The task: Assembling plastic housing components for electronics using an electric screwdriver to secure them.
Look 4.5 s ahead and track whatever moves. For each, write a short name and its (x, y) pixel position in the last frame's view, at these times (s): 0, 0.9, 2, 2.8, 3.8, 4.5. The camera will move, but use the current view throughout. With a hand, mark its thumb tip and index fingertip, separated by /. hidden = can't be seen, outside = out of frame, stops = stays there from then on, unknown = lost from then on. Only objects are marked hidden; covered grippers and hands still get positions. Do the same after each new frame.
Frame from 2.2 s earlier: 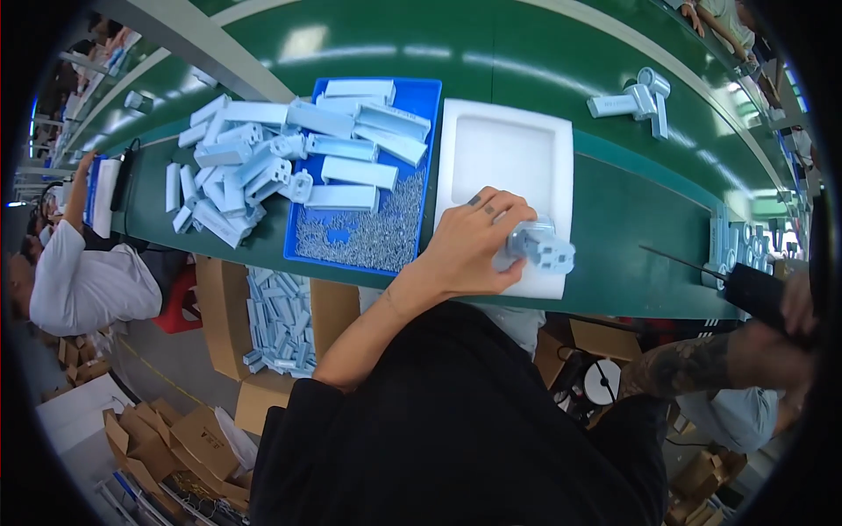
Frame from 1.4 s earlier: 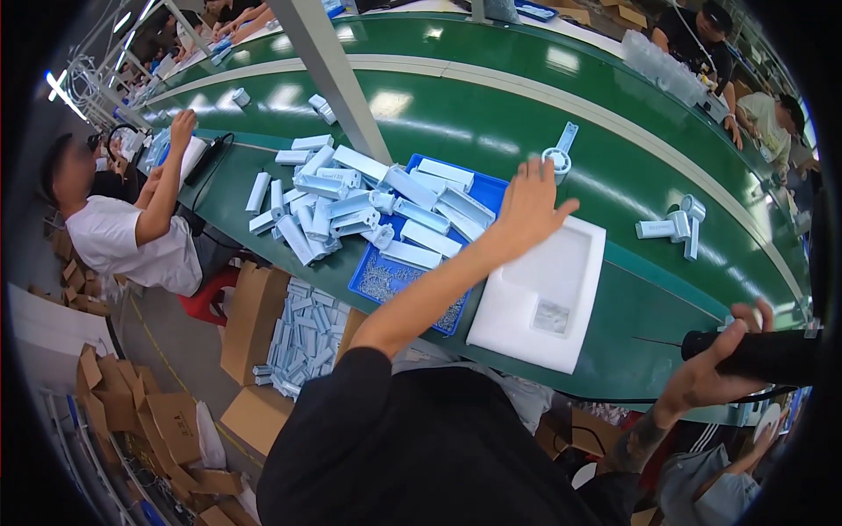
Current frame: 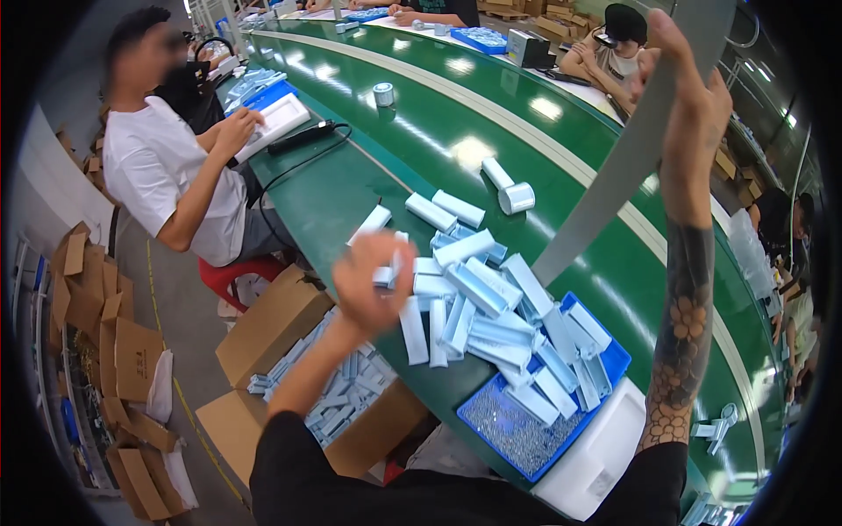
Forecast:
round light blue fan head: (384, 95) (381, 112) (593, 490) (604, 472) hidden (616, 479)
light blue fan handle shell: (531, 402) (531, 402) (531, 402) (531, 402) (597, 485) (677, 508)
left hand: (410, 254)/(409, 250) (371, 95)/(367, 106) (577, 525)/outside (546, 438)/(565, 427) (594, 450)/(605, 442) (602, 487)/(626, 476)
right hand: (656, 30)/(649, 45) (620, 31)/(637, 46) (564, 498)/(617, 474) (589, 489)/(624, 457) (583, 502)/(627, 474) (641, 500)/(659, 485)

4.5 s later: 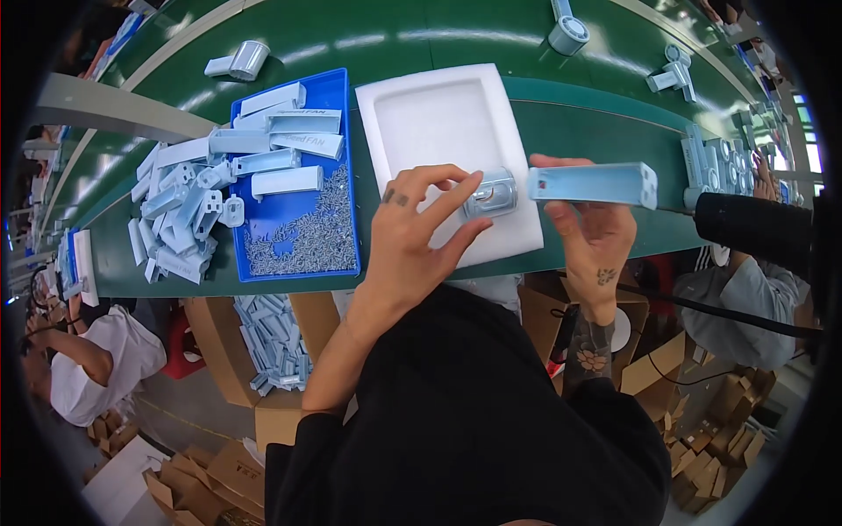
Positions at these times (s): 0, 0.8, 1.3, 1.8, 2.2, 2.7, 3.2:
black electric screwdriver: (755, 229) (755, 229) (755, 229) (755, 229) (755, 229) (755, 229) (790, 278)
round light blue fan head: (489, 193) (477, 213) (489, 192) (482, 192) (484, 191) (486, 190) (482, 196)
light blue fan handle shell: (592, 184) (530, 181) (515, 188) (500, 201) (479, 211) (507, 203) (513, 212)
left hand: (473, 218)/(480, 183) (483, 217)/(483, 191) (475, 218)/(475, 169) (478, 221)/(476, 176) (450, 230)/(466, 185) (466, 216)/(467, 183) (342, 247)/(338, 233)
right hand: (547, 198)/(559, 159) (503, 219)/(518, 187) (522, 209)/(514, 173) (518, 214)/(502, 177) (503, 219)/(486, 187) (537, 253)/(566, 227) unknown

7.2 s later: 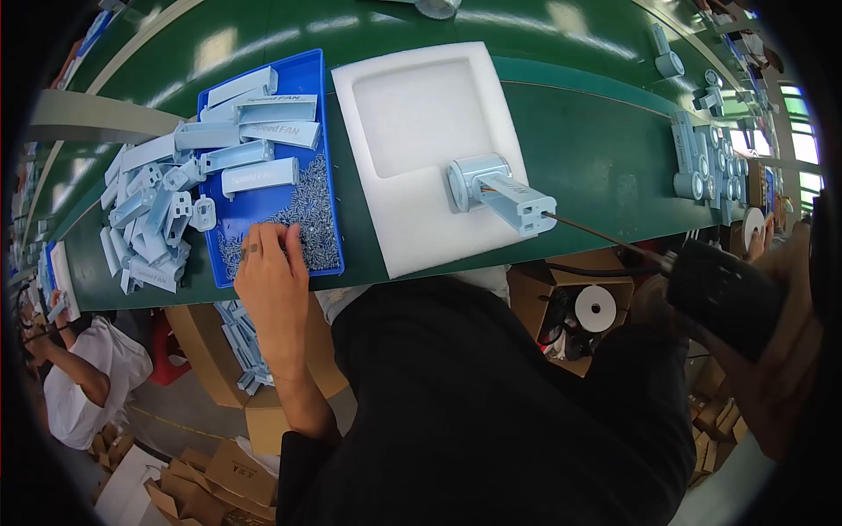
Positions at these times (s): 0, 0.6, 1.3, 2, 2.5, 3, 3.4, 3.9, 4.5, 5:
black electric screwdriver: hidden (679, 233) (657, 221) (706, 260) (698, 259) (695, 265) (674, 232) (658, 215) (774, 245) (786, 169)
light blue fan handle shell: (517, 204) (517, 204) (527, 186) (516, 199) (510, 197) (498, 201) (516, 188) (512, 184) (516, 180) (513, 193)
left hand: (292, 231)/(284, 235) (333, 206)/(330, 200) (472, 199)/(481, 190) (478, 204)/(480, 191) (477, 211)/(479, 192) (481, 216)/(488, 199) (479, 207)/(477, 169) (480, 205)/(473, 167) (471, 200)/(469, 172) (307, 236)/(302, 222)

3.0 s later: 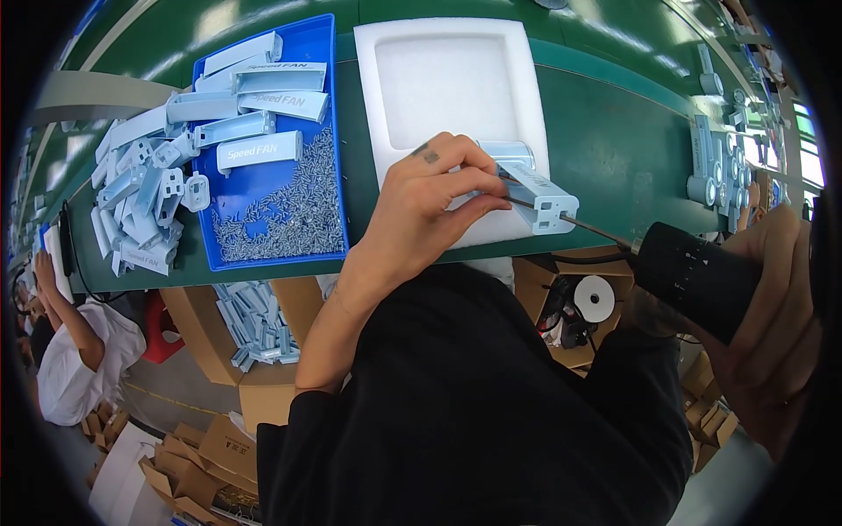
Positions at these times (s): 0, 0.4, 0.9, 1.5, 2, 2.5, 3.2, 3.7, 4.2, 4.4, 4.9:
black electric screwdriver: (704, 276) (697, 250) (691, 233) (762, 278) hidden hidden (711, 262) (712, 259) (715, 256) (706, 264) (704, 266)
light blue fan handle shell: (539, 199) (558, 187) (554, 182) (559, 177) (555, 192) stops
left hand: (501, 204)/(513, 188) (499, 194)/(502, 155) (499, 192)/(498, 152) (490, 186)/(492, 157) (309, 213)/(305, 198) (294, 198)/(286, 214) (489, 202)/(497, 187) (489, 193)/(494, 180) (504, 204)/(510, 189) (493, 204)/(500, 188) (507, 208)/(509, 182)
right hand: (766, 350)/(775, 345) (754, 328)/(770, 315) (746, 334)/(766, 314) (765, 324)/(808, 241) (795, 217)/(794, 142) (767, 221)/(779, 149) unknown

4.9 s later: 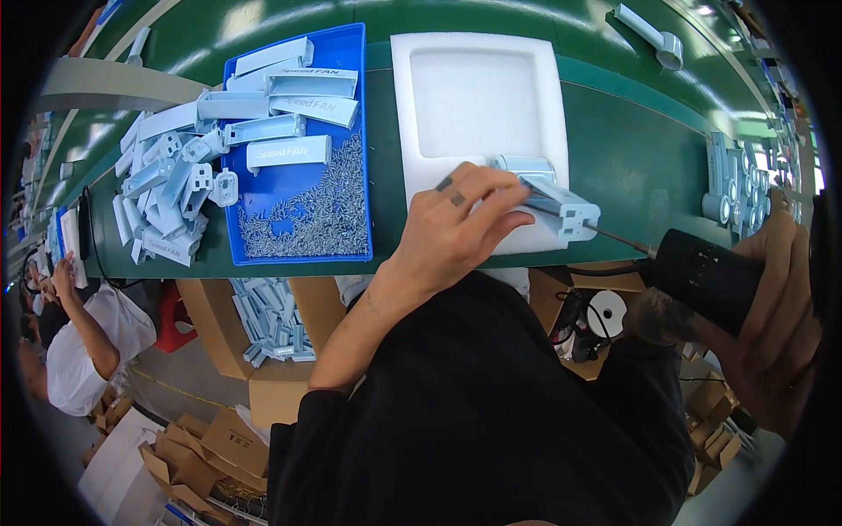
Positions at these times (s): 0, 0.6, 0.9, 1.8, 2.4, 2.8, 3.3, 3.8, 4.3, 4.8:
black electric screwdriver: (710, 279) (693, 254) (683, 252) (784, 267) hidden hidden hidden (787, 326) stops
round light blue fan head: (524, 175) (521, 181) (523, 181) (511, 185) outside stops
light blue fan handle shell: (563, 209) (566, 205) (566, 206) (560, 181) outside stops
left hand: (519, 219)/(521, 194) (517, 209)/(515, 172) (518, 210)/(514, 174) (510, 199)/(507, 154) (489, 10)/outside (456, 152)/(425, 115) (471, 161)/(453, 134) (481, 169)/(467, 129) (340, 225)/(340, 207) (116, 241)/(117, 231)

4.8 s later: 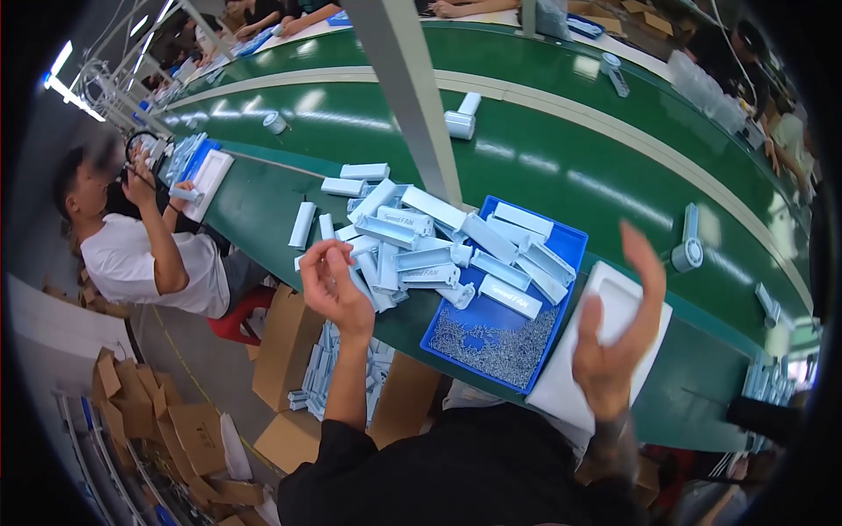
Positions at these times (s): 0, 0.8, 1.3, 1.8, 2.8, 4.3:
round light blue fan head: (275, 122) (266, 121) (263, 121) (322, 155) (638, 378) hidden
light blue fan handle shell: (509, 297) (509, 297) (509, 297) (509, 297) (509, 297) (607, 398)
left hand: (331, 253)/(335, 246) (304, 116)/(308, 99) (277, 124)/(259, 115) (410, 320)/(404, 268) (548, 410)/(566, 392) (592, 358)/(600, 353)
right hand: (585, 291)/(629, 242) (363, 26)/outside (319, 33)/outside (449, 333)/(477, 266) (615, 399)/(641, 364) (597, 406)/(628, 358)

